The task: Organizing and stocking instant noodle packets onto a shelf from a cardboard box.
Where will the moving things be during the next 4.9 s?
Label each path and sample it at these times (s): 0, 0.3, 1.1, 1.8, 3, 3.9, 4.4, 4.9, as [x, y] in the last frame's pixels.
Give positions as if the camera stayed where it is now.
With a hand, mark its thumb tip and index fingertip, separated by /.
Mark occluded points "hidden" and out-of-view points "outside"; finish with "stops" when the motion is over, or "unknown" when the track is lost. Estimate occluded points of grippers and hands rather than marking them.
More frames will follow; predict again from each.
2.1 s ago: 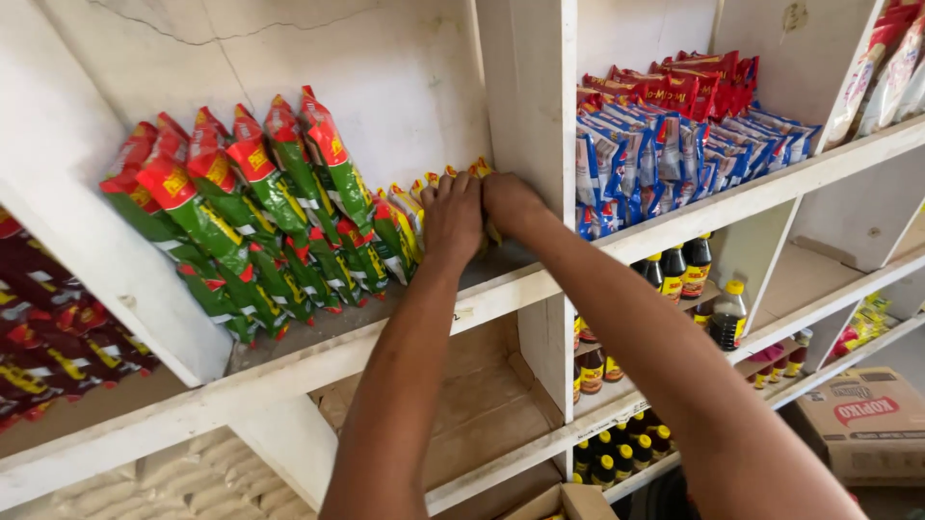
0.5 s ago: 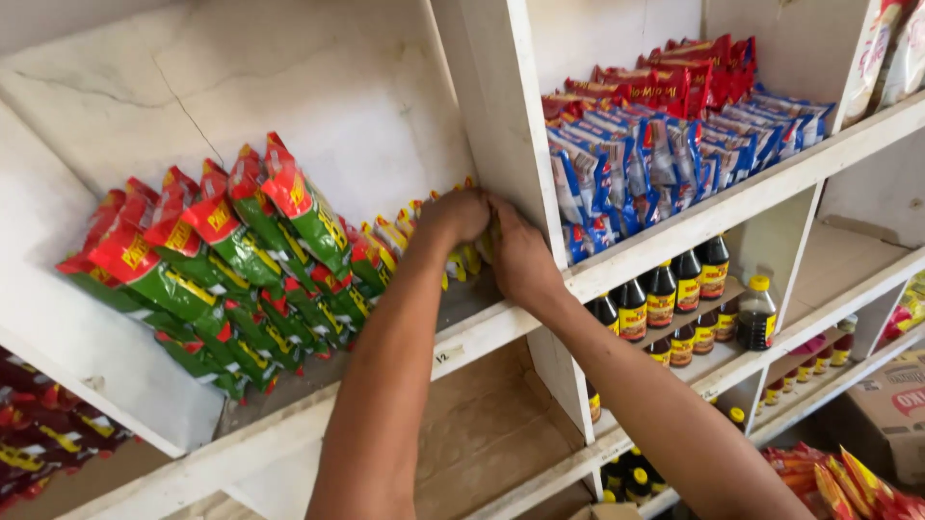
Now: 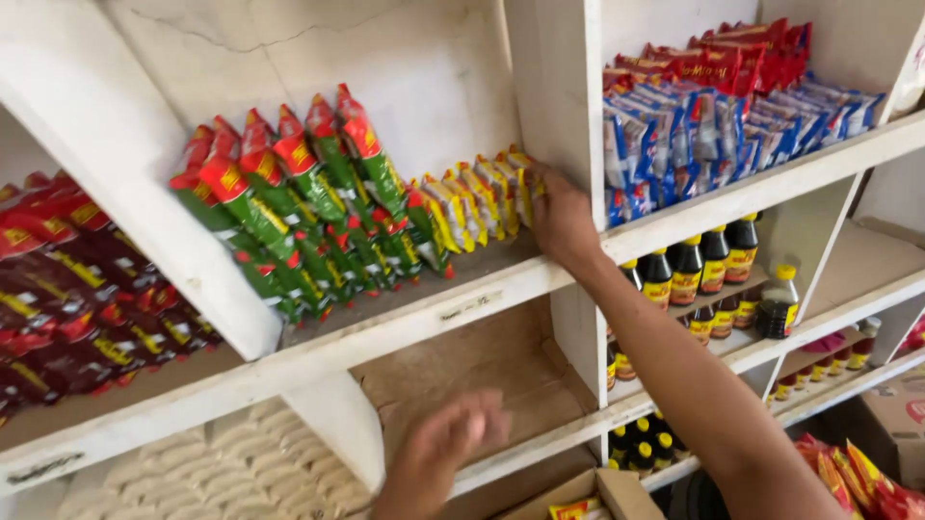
yellow Payless instant noodle packet: hidden hidden outside outside outside outside outside [447, 494]
right hand: [540, 199]/[531, 168] [517, 486]/[511, 499] outside outside outside outside outside [469, 500]/[462, 480]

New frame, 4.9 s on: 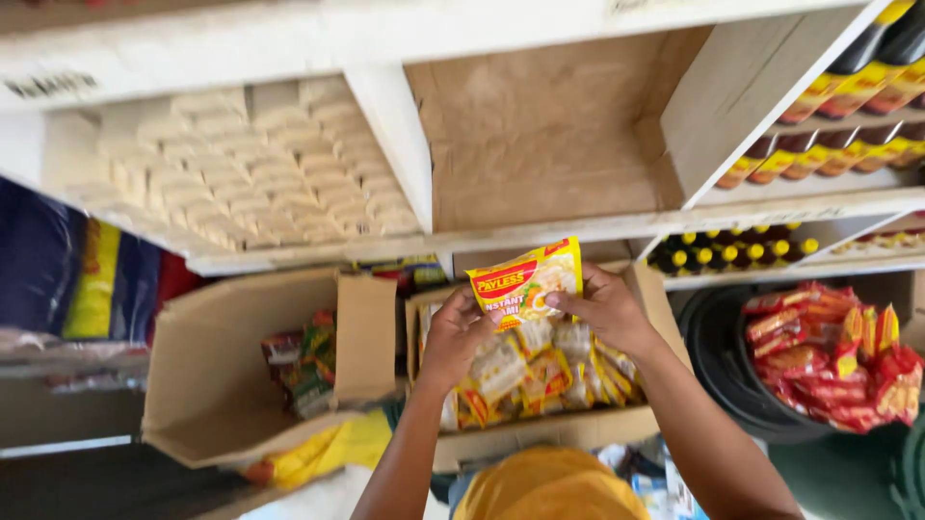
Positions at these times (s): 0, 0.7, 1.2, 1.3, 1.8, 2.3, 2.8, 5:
yellow Payless instant noodle packet: [526, 286] [680, 60] outside outside outside outside outside outside
left hand: [498, 315]/[495, 297] [588, 133]/[583, 105] outside outside outside outside outside unknown
right hand: [551, 298]/[545, 279] [694, 92]/[687, 56] outside outside outside outside outside unknown

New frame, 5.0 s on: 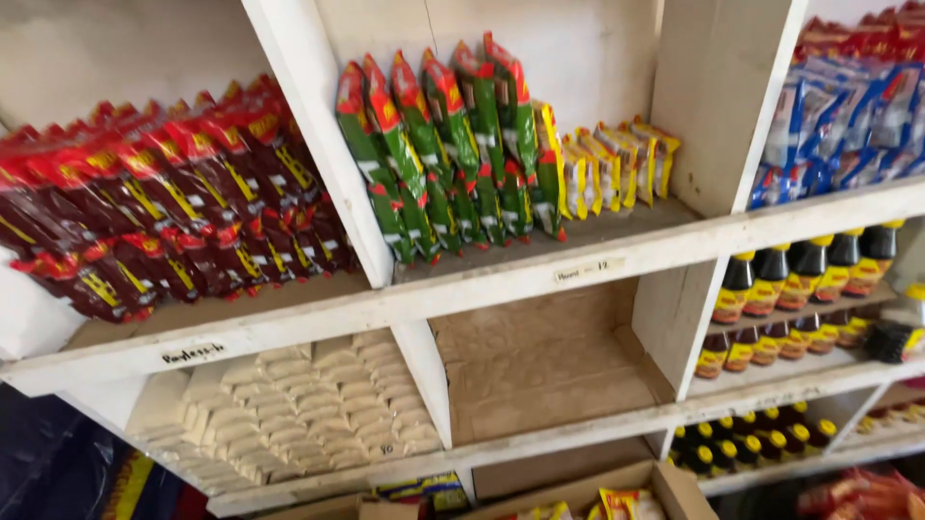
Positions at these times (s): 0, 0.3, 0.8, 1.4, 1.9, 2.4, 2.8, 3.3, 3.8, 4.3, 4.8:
yellow Payless instant noodle packet: hidden outside outside outside [472, 513] [473, 508] outside outside outside outside [510, 519]

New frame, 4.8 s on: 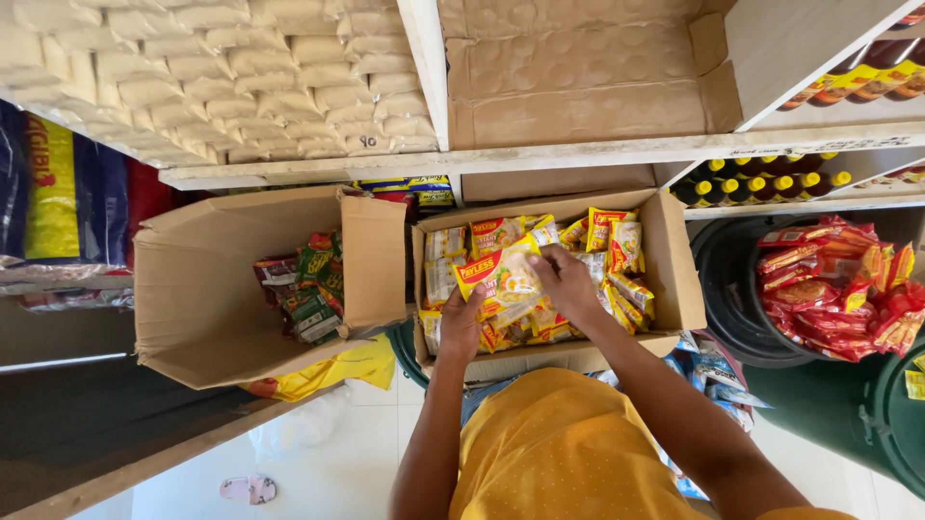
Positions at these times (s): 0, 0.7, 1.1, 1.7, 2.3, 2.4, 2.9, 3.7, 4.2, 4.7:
yellow Payless instant noodle packet: [500, 279] [549, 191] [652, 94] outside outside outside outside outside outside hidden
left hand: [481, 287]/[483, 276] [523, 214]/[525, 196] [600, 127]/[598, 100] outside outside outside outside outside [641, 92]/[650, 90] unknown
right hand: [532, 260]/[541, 260] [575, 235]/[585, 205] [677, 157]/[706, 105] outside outside outside outside outside [694, 156]/[673, 169] [511, 331]/[513, 338]

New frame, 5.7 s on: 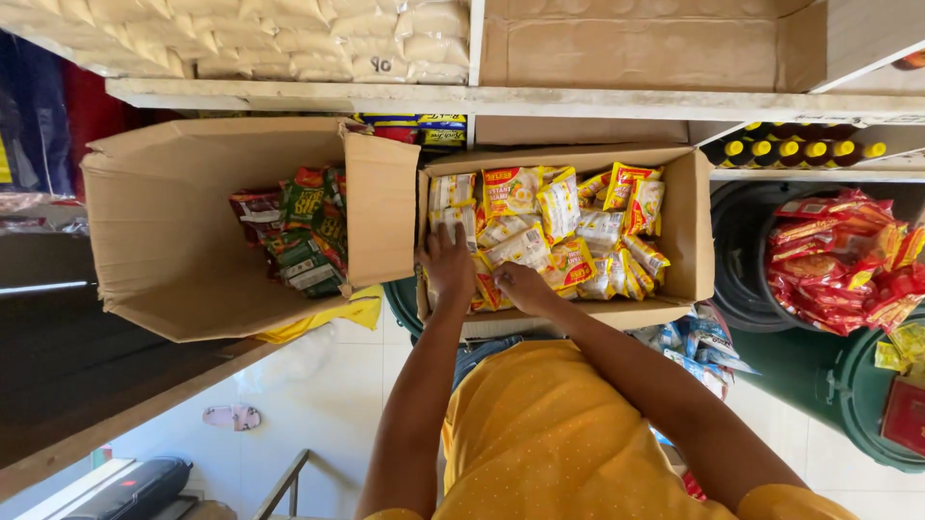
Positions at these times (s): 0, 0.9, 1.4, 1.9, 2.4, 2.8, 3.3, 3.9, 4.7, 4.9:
yellow Payless instant noodle packet: [454, 228] [488, 270] [496, 277] [496, 273] [492, 274] [492, 271] [503, 254] [565, 220] outside outside
left hand: [460, 252]/[457, 224] [452, 258]/[466, 267] [455, 262]/[458, 261] [454, 257]/[469, 255] [446, 256]/[470, 256] [465, 258]/[476, 257] [484, 270]/[483, 262] [525, 245]/[520, 229] [860, 75]/[853, 23] outside
right hand: [496, 280]/[496, 280] [508, 247]/[520, 251] [518, 237]/[524, 259] [520, 232]/[526, 251] [511, 235]/[513, 259] [511, 235]/[515, 259] [517, 260]/[513, 241] [583, 233]/[576, 215] outside outside

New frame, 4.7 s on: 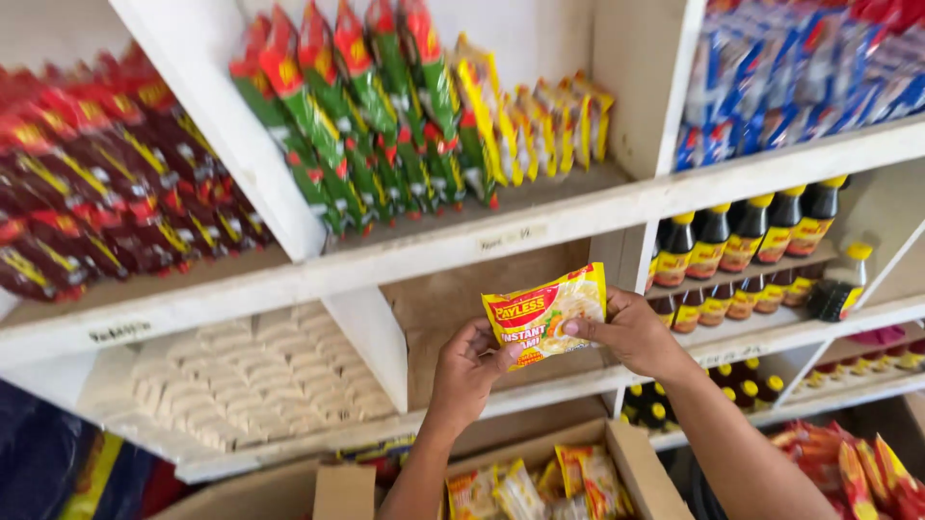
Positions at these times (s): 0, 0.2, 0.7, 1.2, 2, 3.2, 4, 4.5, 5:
yellow Payless instant noodle packet: [546, 316] [548, 260] [514, 144] [498, 93] [493, 94] [490, 85] [495, 103] hidden hidden
left hand: [516, 348]/[510, 329] [522, 298]/[515, 279] [514, 180]/[499, 176] [518, 123]/[493, 116] [512, 121]/[493, 116] [523, 137]/[501, 108] unknown
right hand: [569, 326]/[560, 306] [577, 260]/[568, 241] [541, 117]/[538, 121] [518, 55]/[511, 60] [495, 63]/[499, 74] [494, 49]/[496, 67] unknown

